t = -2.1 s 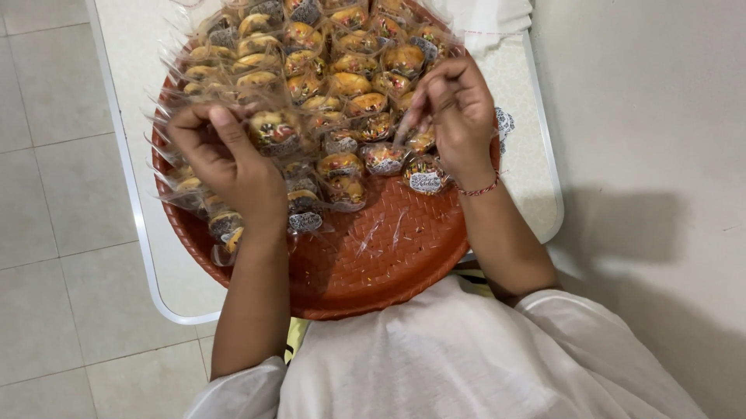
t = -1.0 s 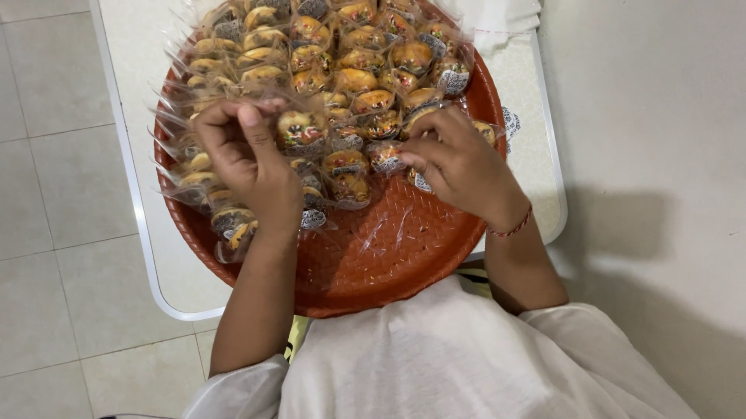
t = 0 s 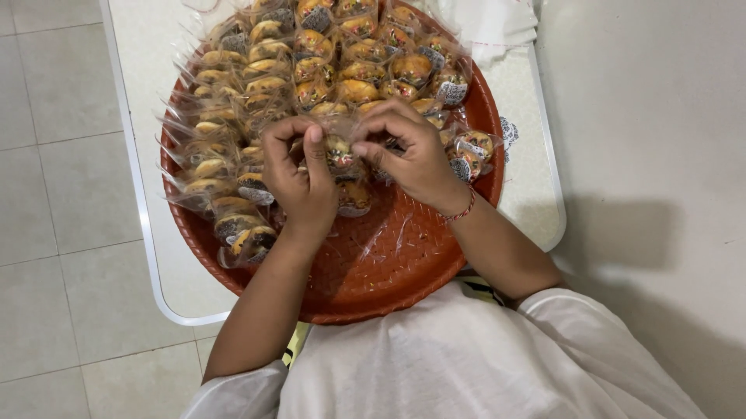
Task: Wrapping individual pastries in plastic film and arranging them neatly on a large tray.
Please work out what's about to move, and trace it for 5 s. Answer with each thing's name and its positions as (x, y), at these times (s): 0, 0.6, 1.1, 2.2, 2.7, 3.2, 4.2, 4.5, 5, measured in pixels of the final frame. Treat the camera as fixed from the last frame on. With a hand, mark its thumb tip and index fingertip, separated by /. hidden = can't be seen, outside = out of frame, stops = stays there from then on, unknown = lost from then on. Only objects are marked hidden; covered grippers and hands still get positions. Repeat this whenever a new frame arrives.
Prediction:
plastic-wrapped pastry with sprinkles: (340, 151) (368, 140) (363, 143) (359, 120) (360, 118) (363, 128) (367, 135) (370, 143) (352, 173)
left hand: (302, 129)/(307, 131) (343, 128)/(334, 123) (331, 123)/(319, 133) (357, 135)/(329, 95) (356, 131)/(339, 108) (356, 138)/(341, 132) (371, 145)/(363, 110) (382, 150)/(370, 110) (328, 143)/(332, 165)
right hand: (354, 143)/(355, 136) (404, 109)/(403, 109) (397, 118)/(374, 126) (366, 139)/(389, 91) (362, 134)/(380, 97) (361, 146)/(379, 113) (382, 140)/(382, 117) (386, 133)/(386, 117) (369, 146)/(362, 148)

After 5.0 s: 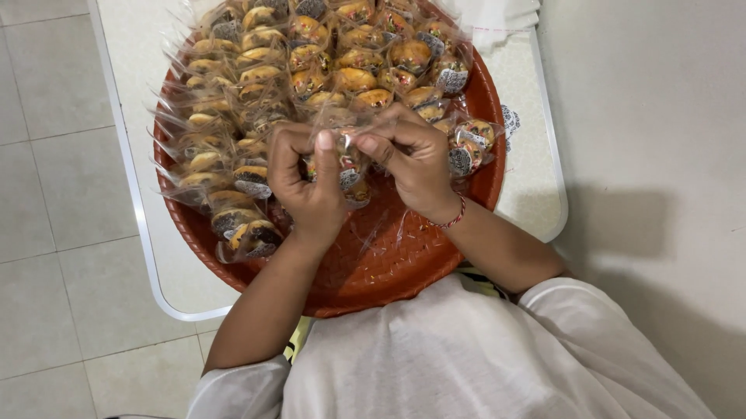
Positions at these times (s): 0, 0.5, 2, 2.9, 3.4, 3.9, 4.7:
plastic-wrapped pastry with sprinkles: (346, 165) (348, 160) (324, 160) (400, 122) (477, 86) (468, 94) (461, 91)
left hand: (320, 134)/(325, 157) (319, 134)/(298, 152) (258, 148)/(244, 144) (270, 141)/(237, 137) (275, 140)/(240, 135) (279, 141)/(243, 135) (319, 110)/(322, 117)
right hand: (363, 137)/(356, 139) (370, 123)/(374, 154) (339, 179)/(334, 137) (391, 144)/(407, 87) (471, 97)/(494, 68) (457, 104)/(457, 82) (344, 136)/(363, 153)

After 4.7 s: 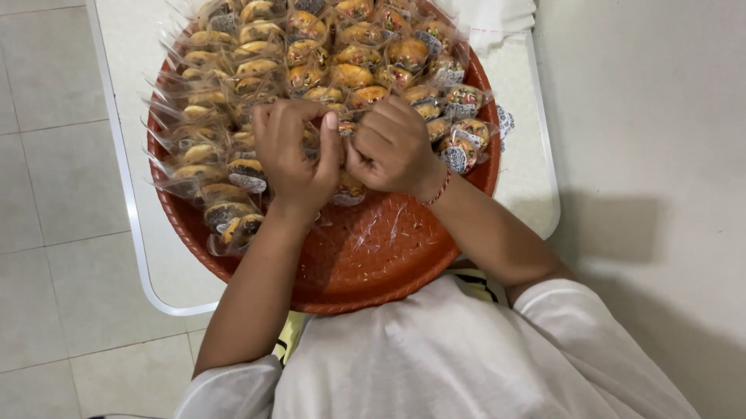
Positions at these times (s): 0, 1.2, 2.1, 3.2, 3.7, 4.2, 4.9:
plastic-wrapped pastry with sprinkles: (349, 189) (349, 189) (349, 189) (382, 145) (396, 113) (394, 126) (396, 124)
left hand: (327, 110)/(329, 117) (343, 114)/(341, 113) (336, 112)/(336, 107) (353, 119)/(354, 102) (360, 185)/(367, 162) (353, 214)/(385, 197) (343, 141)/(336, 154)
right hand: (349, 137)/(367, 154) (359, 147)/(377, 159) (358, 142)/(376, 157) (384, 146)/(379, 141) (422, 96)/(422, 96) (413, 108)/(414, 110) (415, 102)/(416, 108)

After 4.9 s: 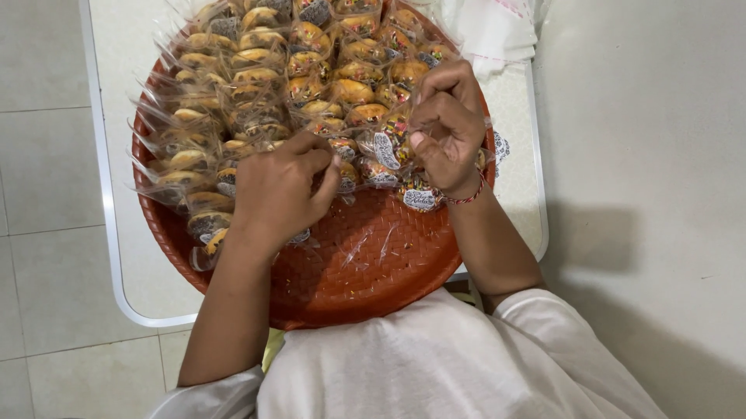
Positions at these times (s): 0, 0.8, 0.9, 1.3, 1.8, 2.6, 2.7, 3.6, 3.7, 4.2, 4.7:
plastic-wrapped pastry with sprinkles: (394, 144) (394, 144) (394, 143) (371, 183) (363, 161) (354, 148) (338, 149) (349, 176) (350, 176) (311, 146) (294, 141)
left hand: (337, 157)/(329, 168) (337, 155)/(345, 122) (330, 144)/(337, 117) (343, 144)/(351, 129) (334, 138)/(348, 135) (323, 134)/(330, 126) (308, 126)/(325, 119) (354, 149)/(354, 151) (352, 146)/(354, 148) (267, 117)/(277, 126) (236, 119)/(253, 121)
right hand: (417, 126)/(416, 131) (417, 125)/(416, 129) (416, 124)/(416, 128) (383, 167)/(375, 168) (374, 149)/(367, 152) (384, 118)/(378, 109) (384, 130)/(369, 127) (355, 159)/(353, 149) (360, 150)/(360, 144) (447, 54)/(447, 59) (366, 154)/(364, 152)

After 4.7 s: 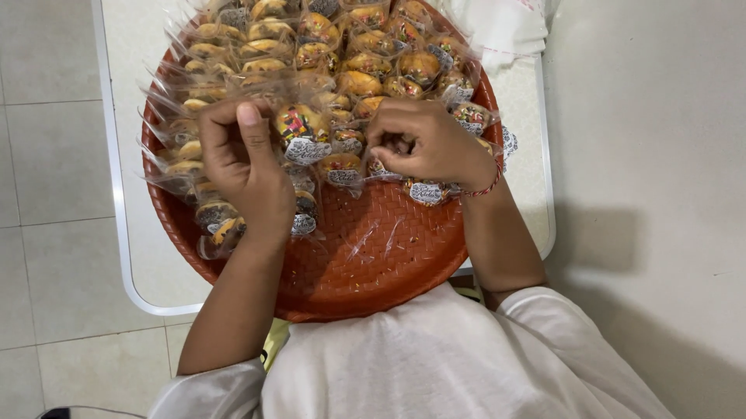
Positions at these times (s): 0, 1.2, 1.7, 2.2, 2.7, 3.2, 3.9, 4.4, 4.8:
plastic-wrapped pastry with sprinkles: (302, 133) (350, 144) (367, 135) (365, 138) (363, 139) (364, 143) (361, 116) stops
left hand: (246, 108)/(262, 111) (319, 119)/(322, 112) (331, 125)/(329, 127) (336, 127)/(330, 119) (330, 119)/(320, 124) (329, 119)/(289, 122) (354, 134)/(350, 104) (339, 128)/(334, 96) (343, 129)/(333, 95)
right hand: (373, 147)/(372, 145) (372, 128)/(373, 125) (394, 107)/(399, 111) (376, 117)/(386, 113) (385, 105)/(394, 112) (392, 103)/(392, 112) (374, 126)/(373, 81) (374, 129)/(370, 75) (380, 117)/(379, 76)

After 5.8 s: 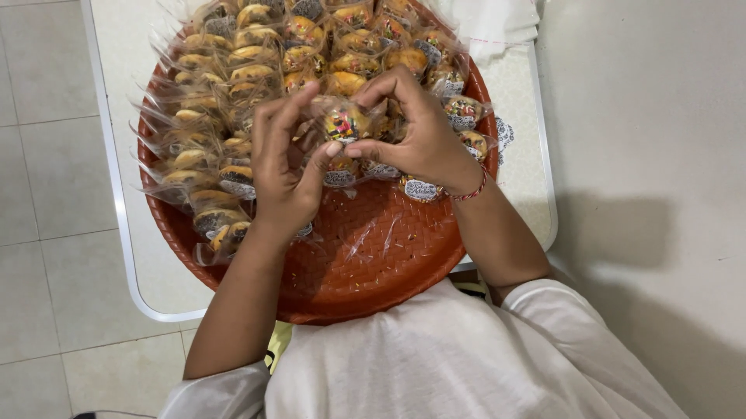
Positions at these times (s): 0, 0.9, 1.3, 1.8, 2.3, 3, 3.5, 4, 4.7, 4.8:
plastic-wrapped pastry with sprinkles: (345, 123) (367, 105) (472, 114) (457, 198) (431, 196) (399, 232) (385, 189) (384, 191) (375, 193) (375, 193)
left hand: (330, 138)/(309, 90) (347, 136)/(309, 153) (391, 197)/(395, 195) (372, 206)/(377, 194) (377, 275)/(355, 271) (348, 244)/(359, 209) (379, 272)/(385, 256) (351, 212)/(351, 191) (354, 160)/(348, 122) (358, 154)/(356, 119)
right hand: (346, 154)/(365, 103) (362, 119)/(360, 76) (466, 131)/(495, 95) (456, 220)/(464, 186) (430, 218)/(440, 192) (406, 248)/(401, 223) (391, 208)/(393, 184) (389, 206)/(388, 187) (437, 117)/(424, 106) (423, 120)/(397, 109)

